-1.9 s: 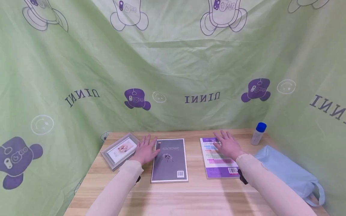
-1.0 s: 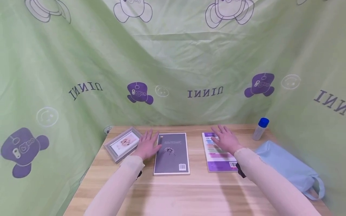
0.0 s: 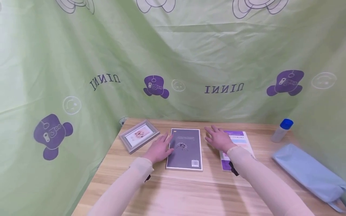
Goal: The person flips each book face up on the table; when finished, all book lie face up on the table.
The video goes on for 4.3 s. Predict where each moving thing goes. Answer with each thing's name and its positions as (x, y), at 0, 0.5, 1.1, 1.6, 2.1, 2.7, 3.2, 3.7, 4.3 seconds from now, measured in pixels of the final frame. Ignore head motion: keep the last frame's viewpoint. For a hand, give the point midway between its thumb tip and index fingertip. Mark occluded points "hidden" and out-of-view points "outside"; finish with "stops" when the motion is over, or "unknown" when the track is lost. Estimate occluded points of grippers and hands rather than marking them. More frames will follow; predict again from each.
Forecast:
left hand: (173, 143) (173, 147) (176, 157) (177, 163) (179, 164) (179, 164) (179, 164) (177, 163) (176, 162)
right hand: (206, 133) (199, 134) (192, 134) (191, 134) (191, 135) (196, 134) (198, 136) stops

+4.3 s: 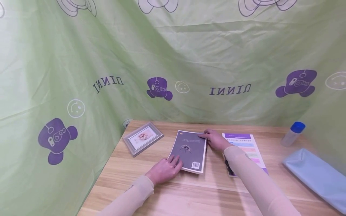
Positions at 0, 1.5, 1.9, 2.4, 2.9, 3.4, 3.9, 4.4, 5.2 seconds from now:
BK book with gray back cover: (188, 151) (189, 146) (189, 144) (190, 143) (189, 141) (189, 140) (189, 139) (189, 136) (187, 135)
left hand: (180, 165) (177, 160) (177, 159) (177, 157) (175, 154) (174, 152) (172, 149) (169, 146) (166, 142)
right hand: (203, 138) (205, 133) (205, 131) (206, 131) (206, 130) (207, 129) stops

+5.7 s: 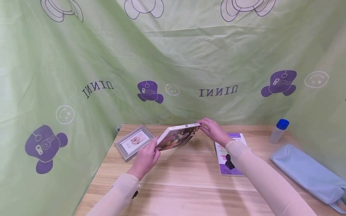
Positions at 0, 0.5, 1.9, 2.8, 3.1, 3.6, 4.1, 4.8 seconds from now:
BK book with gray back cover: (177, 136) (177, 137) (177, 138) (178, 141) (179, 141) (179, 142) (180, 143) (181, 145)
right hand: (198, 127) (198, 126) (198, 126) (199, 128) (199, 128) (199, 130) (199, 132) (199, 135)

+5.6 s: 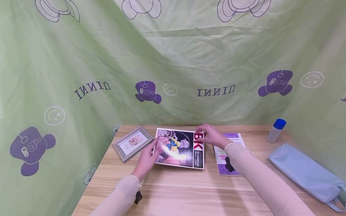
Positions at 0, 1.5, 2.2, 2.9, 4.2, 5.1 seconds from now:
BK book with gray back cover: (180, 148) (179, 152) (178, 154) stops
left hand: (158, 143) (158, 149) (157, 152) (158, 153) (159, 156) (162, 149)
right hand: (197, 138) (194, 142) (193, 143) (192, 144) (192, 145) (193, 147)

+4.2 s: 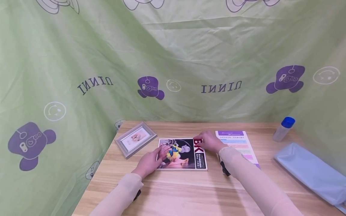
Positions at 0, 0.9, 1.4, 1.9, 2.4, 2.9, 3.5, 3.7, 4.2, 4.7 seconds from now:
left hand: (161, 153) (165, 146) (165, 144) (164, 145) (163, 146) (162, 149) (161, 151) stops
right hand: (196, 142) (196, 145) (195, 158) (195, 158) (195, 156) (196, 154) (197, 152) stops

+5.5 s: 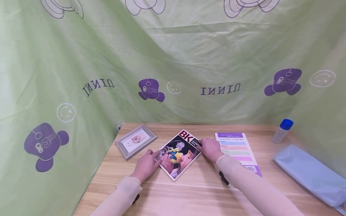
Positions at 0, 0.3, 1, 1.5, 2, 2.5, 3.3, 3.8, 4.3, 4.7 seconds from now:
left hand: (160, 157) (161, 158) (161, 159) (162, 160) (163, 161) (163, 162) (164, 164) stops
right hand: (198, 147) (197, 145) (196, 141) (194, 140) (192, 138) (191, 137) (189, 135) stops

